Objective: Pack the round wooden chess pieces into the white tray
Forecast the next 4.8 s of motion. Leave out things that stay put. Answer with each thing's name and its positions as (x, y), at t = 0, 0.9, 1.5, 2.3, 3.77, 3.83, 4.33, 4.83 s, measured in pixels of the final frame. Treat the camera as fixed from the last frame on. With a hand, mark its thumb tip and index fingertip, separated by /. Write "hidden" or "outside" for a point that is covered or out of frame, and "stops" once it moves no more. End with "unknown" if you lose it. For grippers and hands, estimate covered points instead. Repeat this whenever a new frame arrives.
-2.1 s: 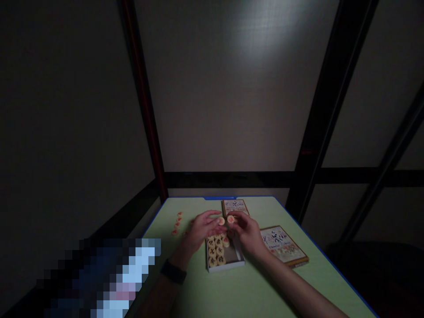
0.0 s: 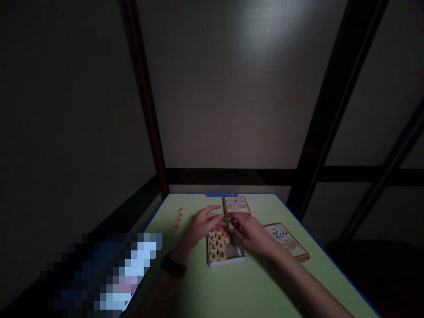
left hand: (225, 216)/(221, 208) (212, 209)/(213, 205) (213, 209)/(214, 206) (198, 238)/(200, 231) (186, 232)/(191, 229) (185, 232)/(192, 229) (197, 221)/(200, 224) (224, 227)/(228, 226)
right hand: (234, 229)/(225, 222) (239, 235)/(234, 234) (237, 240)/(230, 233) (238, 237)/(231, 234) (239, 234)/(229, 226) (239, 233)/(229, 225) (223, 227)/(224, 223) (228, 221)/(229, 217)

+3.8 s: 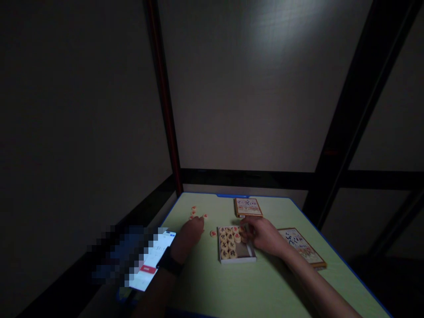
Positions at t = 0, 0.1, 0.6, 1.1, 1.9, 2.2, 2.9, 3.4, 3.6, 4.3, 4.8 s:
round wooden chess piece: hidden hidden hidden hidden (219, 212) (221, 215) (231, 231) (240, 243) stops
left hand: (199, 229)/(203, 227) (198, 229)/(204, 227) (209, 219)/(212, 222) (235, 227)/(239, 227) (217, 214)/(221, 212) (221, 216)/(226, 214) (241, 237)/(237, 225) (219, 207)/(216, 209) (216, 208)/(214, 208) (189, 218)/(190, 216) (190, 225)/(192, 223)
right hand: (250, 235)/(240, 226) (250, 235)/(240, 226) (235, 226)/(235, 223) (239, 221)/(240, 218) (245, 246)/(239, 245) (245, 247)/(240, 249) (236, 235)/(233, 233) (246, 246)/(238, 248) (248, 248)/(239, 245) (242, 234)/(242, 239) (240, 230)/(243, 235)

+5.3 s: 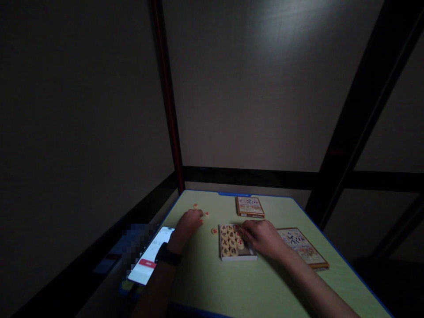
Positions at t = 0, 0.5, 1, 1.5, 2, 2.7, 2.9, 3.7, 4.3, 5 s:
round wooden chess piece: hidden hidden hidden hidden (234, 218) (233, 218) (234, 218) (238, 224) (245, 239) hidden
round wooden chess piece: hidden hidden (219, 210) (239, 217) (245, 218) hidden hidden hidden hidden hidden
left hand: (199, 220)/(202, 217) (194, 213)/(195, 212) (219, 214)/(221, 205) (244, 226)/(236, 216) (238, 226)/(236, 215) (237, 225)/(236, 215) (237, 225)/(237, 215) (246, 234)/(239, 217) (241, 222)/(236, 214) (221, 216)/(226, 213)
right hand: (241, 229)/(243, 234) (242, 227)/(246, 233) (240, 227)/(238, 221) (243, 224)/(238, 216) (246, 223)/(239, 211) (252, 247)/(247, 250) (251, 246)/(247, 248) (248, 230)/(241, 227) (248, 240)/(245, 240) (252, 240)/(245, 241)

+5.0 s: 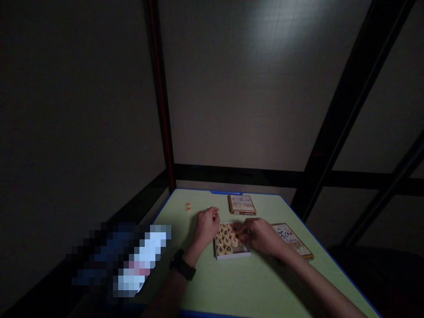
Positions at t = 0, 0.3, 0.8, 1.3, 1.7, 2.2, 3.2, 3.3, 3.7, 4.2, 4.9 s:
round wooden chess piece: (187, 209) hidden hidden hidden hidden hidden hidden hidden hidden (197, 214) hidden
round wooden chess piece: (188, 205) hidden hidden hidden (209, 205) (236, 223) (237, 226) (237, 230) (237, 229) (237, 226) hidden
round wooden chess piece: (200, 213) (200, 213) (200, 213) (196, 212) (200, 213) (206, 207) (202, 218) (202, 217) (203, 216) (204, 222) hidden
left hand: (215, 214)/(219, 211) (192, 210)/(192, 209) (189, 214)/(192, 210) (193, 214)/(199, 211) (200, 215)/(203, 212) (206, 211)/(209, 207) (201, 222)/(204, 219) (202, 222)/(205, 219) (202, 222)/(205, 218) (196, 216)/(199, 212) (196, 219)/(197, 219)
right hand: (246, 237)/(239, 238) (227, 212)/(221, 215) (192, 207)/(183, 206) (197, 206)/(193, 206) (214, 207)/(209, 209) (235, 230)/(233, 226) (238, 232)/(232, 228) (237, 237)/(233, 232) (240, 236)/(232, 231) (239, 231)/(234, 230) (201, 221)/(204, 220)

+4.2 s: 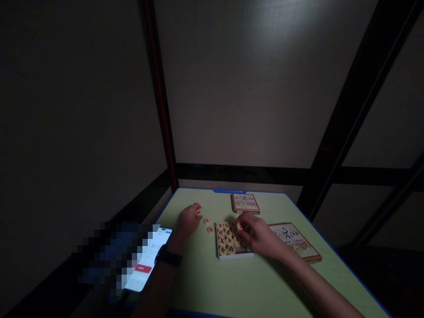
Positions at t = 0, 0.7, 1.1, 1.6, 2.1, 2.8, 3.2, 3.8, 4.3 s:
round wooden chess piece: (207, 221) hidden hidden (216, 213) (219, 213) hidden hidden (244, 245) hidden
left hand: (198, 216)/(201, 211) (199, 219)/(200, 218) (202, 220)/(205, 216) (217, 207)/(219, 214) (217, 211)/(218, 210) (203, 206)/(203, 209) (201, 212)/(201, 216) stops
right hand: (242, 231)/(236, 230) (203, 220)/(206, 220) (209, 212)/(210, 214) (216, 217)/(213, 209) (220, 216)/(216, 211) (240, 239)/(234, 239) (246, 249)/(235, 245) (245, 256)/(241, 252) (241, 259)/(244, 256)

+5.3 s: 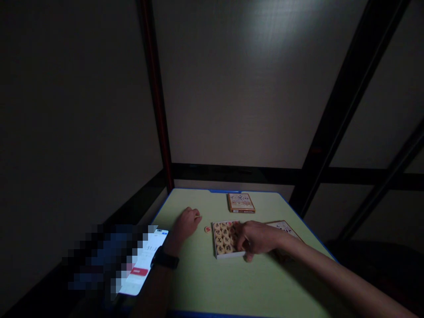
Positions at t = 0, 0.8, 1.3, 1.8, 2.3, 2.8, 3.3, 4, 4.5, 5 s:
round wooden chess piece: hidden (198, 215) (218, 219) (227, 240) (229, 238) (236, 244) hidden hidden hidden hidden
round wooden chess piece: (207, 230) (207, 230) (207, 230) (207, 230) (207, 230) (207, 230) (206, 228) (222, 225) (236, 240) hidden
left hand: (198, 217)/(200, 220) (197, 218)/(200, 219) (220, 227)/(219, 215) (227, 249)/(232, 221) (229, 247)/(235, 222) (207, 217)/(209, 215) (206, 231)/(208, 227) (223, 231)/(223, 225) (222, 217)/(221, 216) (215, 218)/(217, 220)
right hand: (247, 261)/(240, 258) (247, 260)/(236, 256) (240, 252)/(232, 246) (227, 247)/(220, 243) (227, 246)/(223, 240) (234, 250)/(231, 246) (236, 249)/(235, 240) (233, 236)/(222, 224) (233, 252)/(232, 241) (233, 250)/(234, 236)

